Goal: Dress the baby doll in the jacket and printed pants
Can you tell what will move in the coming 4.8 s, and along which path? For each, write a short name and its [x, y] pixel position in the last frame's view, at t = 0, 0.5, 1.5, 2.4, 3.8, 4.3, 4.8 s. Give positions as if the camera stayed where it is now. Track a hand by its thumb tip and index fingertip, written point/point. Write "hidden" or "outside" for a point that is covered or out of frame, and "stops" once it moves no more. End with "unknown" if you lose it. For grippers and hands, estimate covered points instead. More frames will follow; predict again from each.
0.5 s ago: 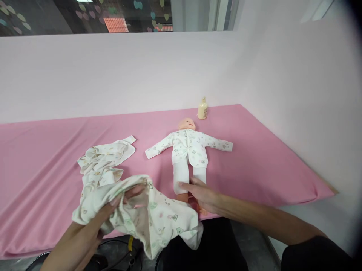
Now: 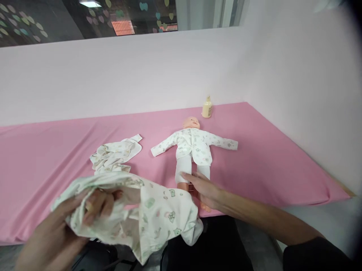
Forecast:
white printed baby pants: [136, 212] [172, 241] [184, 215] [183, 208] [180, 198] [186, 198] [190, 200]
left hand: [95, 193]/[89, 207] [170, 220]/[167, 249] [170, 195]/[177, 183] [177, 191]/[179, 180] [183, 196]/[184, 203] [171, 189]/[174, 197] [167, 184]/[170, 189]
right hand: [182, 172]/[184, 179] [182, 172]/[182, 178] [177, 180]/[181, 169] [176, 234]/[165, 205] [192, 196]/[185, 179] [188, 193]/[182, 169] [201, 209]/[199, 202]

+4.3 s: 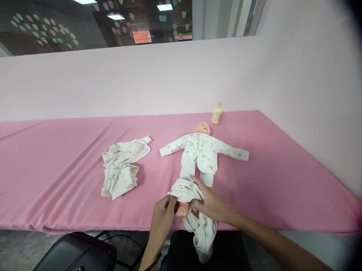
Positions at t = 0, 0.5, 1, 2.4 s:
white printed baby pants: [193, 207] [196, 209] [204, 212] [195, 212]
left hand: [178, 195]/[180, 204] [174, 189]/[177, 195] [192, 206]/[198, 190] [185, 220]/[186, 212]
right hand: [196, 201]/[190, 175] [208, 221]/[206, 213] [210, 199]/[210, 203] [195, 197]/[206, 205]

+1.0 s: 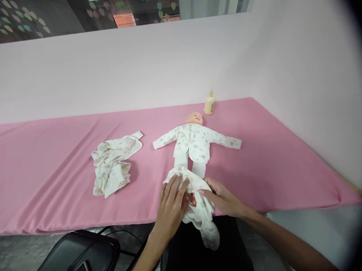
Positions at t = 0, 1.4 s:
white printed baby pants: [195, 202] [185, 203]
left hand: [185, 197]/[189, 181] [176, 212]/[178, 203]
right hand: [201, 190]/[201, 193] [183, 189]/[195, 196]

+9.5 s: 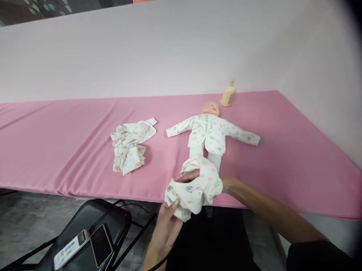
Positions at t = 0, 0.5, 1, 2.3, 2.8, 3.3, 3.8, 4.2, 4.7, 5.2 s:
white printed baby pants: [195, 188] [197, 194] [187, 189] [196, 188] [195, 181] [197, 180] [198, 179] [200, 177] [201, 174] [203, 174]
left hand: [177, 199]/[180, 185] [221, 216]/[210, 192] [193, 191]/[181, 180] [206, 192]/[201, 177] [207, 183]/[211, 174] [209, 186]/[210, 176] [214, 186]/[210, 174] [214, 186]/[212, 175] [205, 197]/[205, 186] [192, 192]/[195, 187]

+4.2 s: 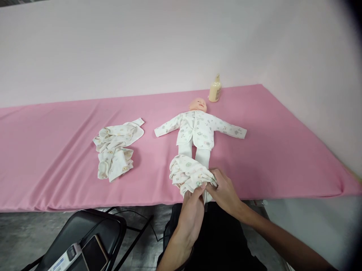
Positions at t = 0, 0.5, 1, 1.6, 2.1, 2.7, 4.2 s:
white printed baby pants: [191, 175] [192, 172] [194, 172] [195, 172] [194, 164] stops
white printed baby jacket: [196, 129] [196, 129] [196, 129] [196, 129] [196, 129] [195, 123] [196, 120]
left hand: [203, 184]/[201, 172] [195, 195]/[195, 184] [181, 192]/[186, 186] [172, 162]/[175, 163] [170, 151]/[173, 147] [174, 134]/[177, 137] [174, 127]/[175, 127]
right hand: [209, 182]/[207, 177] [207, 185]/[205, 170] unknown

